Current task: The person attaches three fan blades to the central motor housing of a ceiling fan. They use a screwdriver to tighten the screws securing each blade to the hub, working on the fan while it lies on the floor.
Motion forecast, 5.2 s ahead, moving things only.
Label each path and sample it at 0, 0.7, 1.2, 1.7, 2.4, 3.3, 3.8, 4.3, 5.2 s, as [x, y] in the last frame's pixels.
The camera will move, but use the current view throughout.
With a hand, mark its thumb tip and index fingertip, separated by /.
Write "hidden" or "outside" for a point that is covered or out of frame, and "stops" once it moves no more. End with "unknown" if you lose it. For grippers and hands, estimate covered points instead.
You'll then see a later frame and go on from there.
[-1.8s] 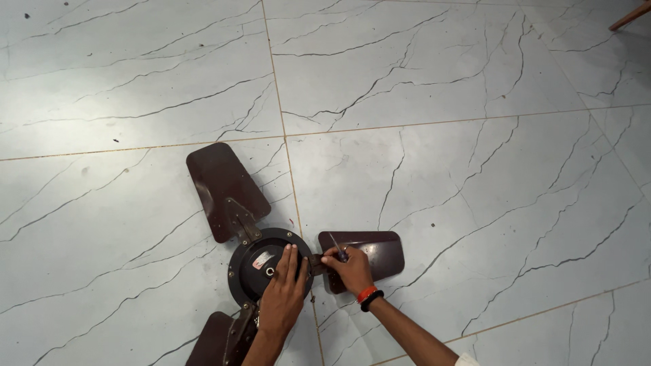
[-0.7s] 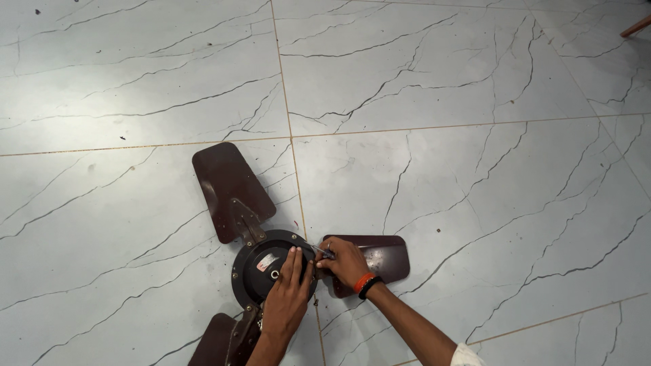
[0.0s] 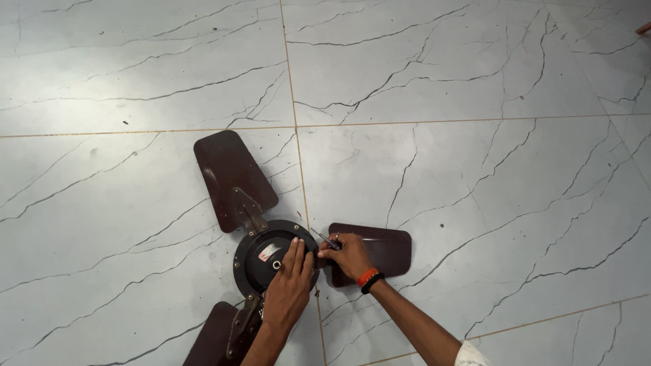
small screwdriver: [330, 242] [331, 238] [323, 244] [326, 245] [329, 247] [346, 242] [342, 245] [330, 247] [328, 250]
right hand: [320, 253]/[324, 250] [322, 250]/[323, 248] [316, 252]/[319, 251] [316, 253]/[322, 253] [320, 254]/[318, 250] [337, 249]/[336, 245] [330, 250]/[329, 244] [326, 251]/[329, 225] [318, 252]/[328, 244]

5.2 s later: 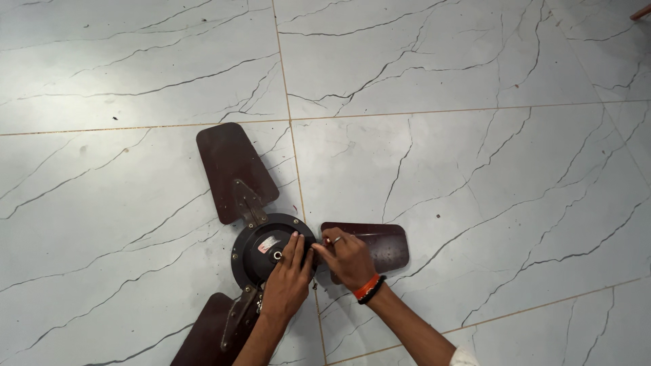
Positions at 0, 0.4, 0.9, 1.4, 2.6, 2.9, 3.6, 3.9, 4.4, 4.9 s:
right hand: [316, 244]/[325, 236] [321, 241]/[317, 224] [322, 246]/[308, 236] [316, 247]/[317, 234] [329, 254]/[321, 244] [322, 248]/[339, 251] [325, 254]/[336, 256] [319, 256]/[324, 250] stops

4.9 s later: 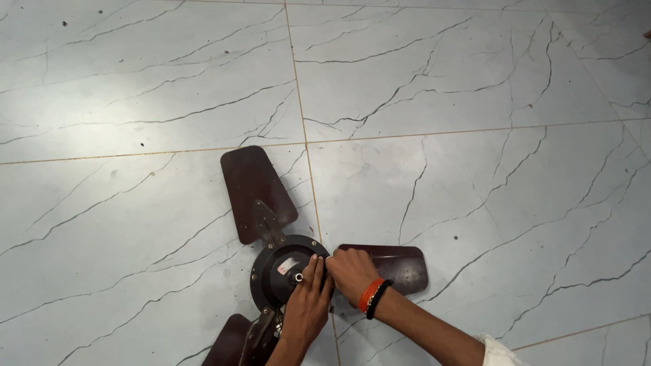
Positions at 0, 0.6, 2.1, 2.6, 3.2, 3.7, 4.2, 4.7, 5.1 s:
left hand: [324, 293]/[327, 271] [319, 294]/[325, 270] [320, 296]/[325, 272] [318, 296]/[323, 272] [301, 320]/[315, 303] [297, 325]/[302, 307] [318, 300]/[325, 283] [322, 296]/[328, 280] [322, 296]/[329, 280]
right hand: [341, 277]/[342, 275] [338, 277]/[340, 271] [337, 274]/[338, 270] [335, 271]/[338, 270] [334, 270]/[340, 270] [332, 268]/[338, 268] [334, 267]/[342, 264] [329, 264]/[341, 264] [342, 268]/[336, 260]

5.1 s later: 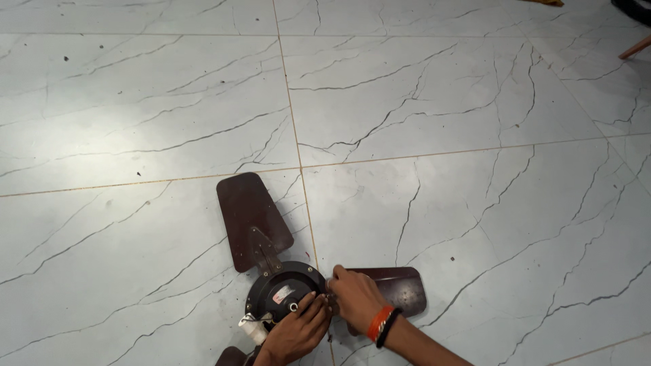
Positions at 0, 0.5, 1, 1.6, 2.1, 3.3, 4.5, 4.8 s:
right hand: [341, 298]/[334, 290] [335, 300]/[340, 297] [338, 296]/[341, 285] [347, 299]/[341, 291] [343, 299]/[334, 284] [339, 297]/[345, 295] [334, 292]/[337, 289] [338, 284]/[342, 284]

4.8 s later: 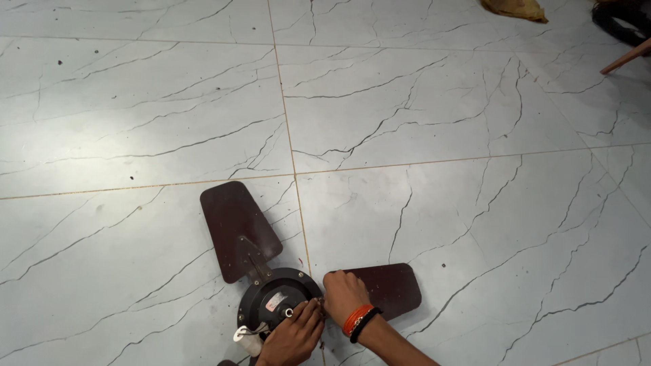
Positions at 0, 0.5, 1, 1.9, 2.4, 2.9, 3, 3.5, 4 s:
dark brown fan blade: [377, 294] [377, 294] [377, 294] [377, 294] [370, 278] [371, 278] [370, 277] [373, 287] [374, 291]
right hand: [329, 293]/[332, 293] [334, 311]/[335, 305] [345, 317]/[334, 305] [333, 307]/[330, 290] [331, 313]/[322, 292] stops

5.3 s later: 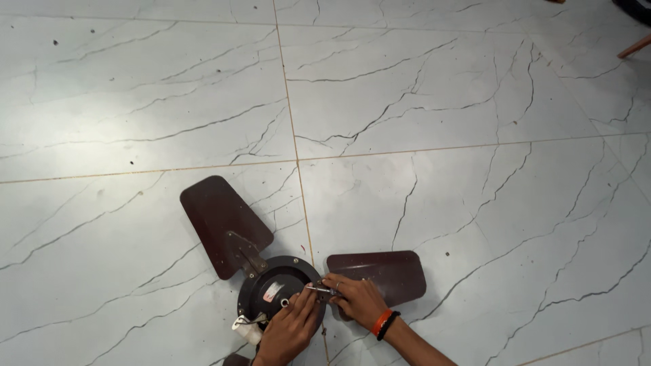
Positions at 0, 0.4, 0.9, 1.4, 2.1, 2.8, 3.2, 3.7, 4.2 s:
small screwdriver: [323, 291] [331, 303] [324, 350] [326, 338] [318, 307] [319, 305] [324, 307] stops
right hand: [332, 299]/[325, 281] [346, 308]/[341, 308] [334, 339]/[331, 336] [342, 333]/[330, 330] [336, 304]/[323, 296] [337, 302]/[322, 297] [327, 307]/[323, 295] [328, 305]/[325, 300] [324, 309]/[325, 300]

